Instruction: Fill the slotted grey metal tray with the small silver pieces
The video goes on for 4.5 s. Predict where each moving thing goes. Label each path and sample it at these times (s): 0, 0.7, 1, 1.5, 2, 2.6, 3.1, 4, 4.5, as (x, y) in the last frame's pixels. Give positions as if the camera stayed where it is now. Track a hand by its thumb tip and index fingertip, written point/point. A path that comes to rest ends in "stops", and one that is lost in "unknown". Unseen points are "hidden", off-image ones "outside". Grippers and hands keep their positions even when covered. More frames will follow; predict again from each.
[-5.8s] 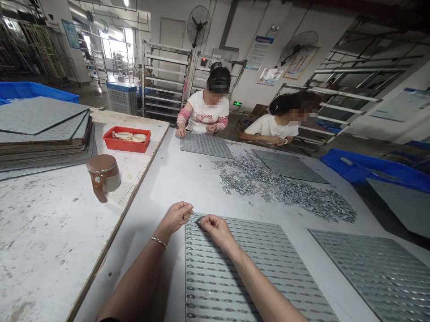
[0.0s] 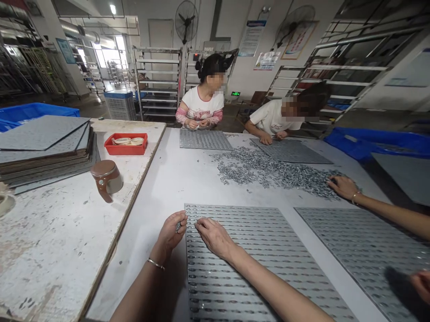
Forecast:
handful of small silver pieces: (178, 226) (185, 236) (180, 228) (185, 233) (181, 229) (177, 225) (184, 233) (179, 226) (181, 230)
left hand: (187, 215)/(184, 214) (198, 227)/(195, 227) (188, 217)/(187, 215) (195, 223)/(191, 223) unknown
right hand: (201, 231)/(194, 228) (201, 224)/(200, 228) (203, 226)/(202, 232) (200, 224)/(201, 228) (202, 218)/(204, 223) (199, 232)/(199, 232) (198, 223)/(197, 223) (203, 236)/(203, 244) (203, 237)/(206, 242)

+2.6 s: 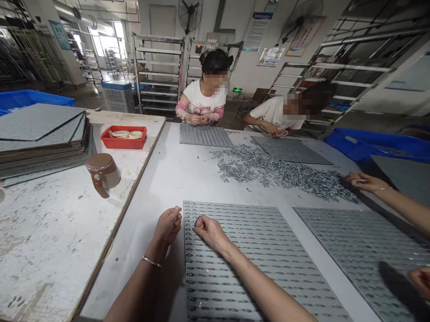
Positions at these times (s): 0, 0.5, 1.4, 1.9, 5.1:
handful of small silver pieces: (175, 222) (183, 230) (177, 223) (180, 227) hidden
left hand: (180, 206)/(179, 211) (193, 217)/(190, 221) (183, 209)/(180, 213) (189, 214)/(185, 218) unknown
right hand: (197, 228)/(197, 228) (197, 220)/(196, 220) (201, 233)/(201, 240) (201, 234)/(204, 238) outside

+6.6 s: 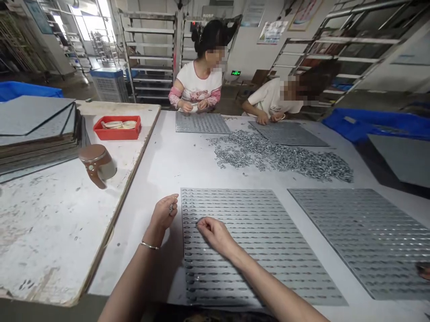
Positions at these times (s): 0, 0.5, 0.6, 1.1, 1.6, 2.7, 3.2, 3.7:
handful of small silver pieces: (172, 208) (172, 211) (173, 212) (186, 222) (179, 211) (190, 222) (186, 222) hidden
left hand: (179, 197)/(177, 197) (182, 199)/(179, 199) (184, 201)/(181, 201) (200, 213)/(196, 216) (186, 200)/(185, 205) (195, 202)/(203, 217) (197, 208)/(194, 214) (199, 212)/(192, 217)
right hand: (200, 225)/(200, 232) (198, 227)/(198, 226) (198, 224)/(200, 225) (197, 214)/(199, 216) (199, 231)/(201, 238) (196, 215)/(196, 221) (197, 211)/(197, 210) (200, 223)/(204, 228)

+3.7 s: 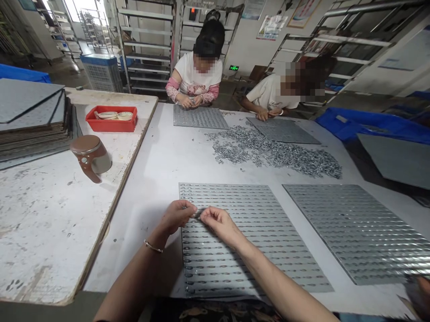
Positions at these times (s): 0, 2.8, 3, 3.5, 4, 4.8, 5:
handful of small silver pieces: hidden hidden (176, 295) (168, 296) (171, 294) (171, 257) (169, 257)
right hand: (198, 218)/(202, 223) (251, 272)/(243, 270) (240, 269)/(235, 272) (199, 233)/(197, 240) (198, 235)/(196, 232) (214, 244)/(209, 246) (205, 247)/(202, 251)

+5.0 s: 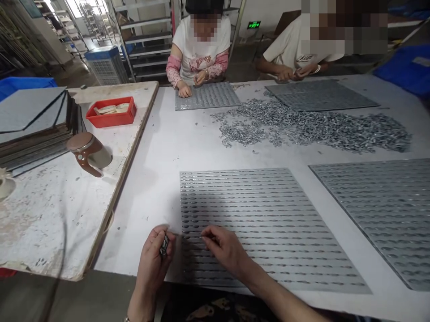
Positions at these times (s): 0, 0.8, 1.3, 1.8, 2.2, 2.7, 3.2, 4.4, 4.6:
handful of small silver pieces: (164, 246) (179, 263) (183, 264) (174, 258) (176, 262) (186, 260) (175, 257) (181, 265) (187, 262)
left hand: (167, 229)/(168, 231) (184, 242)/(181, 247) (190, 240)/(187, 249) (179, 242)/(179, 236) (185, 247)/(181, 245) (198, 256)/(191, 257) (190, 257)/(183, 261) (188, 255)/(191, 250) (198, 263)/(196, 259)
right hand: (204, 237)/(201, 240) (198, 229)/(196, 233) (197, 234)/(197, 240) (204, 236)/(205, 244) (201, 233)/(201, 239) (201, 259)/(196, 260) (203, 255)/(201, 258) (203, 252)/(202, 252) (205, 264)/(203, 267)

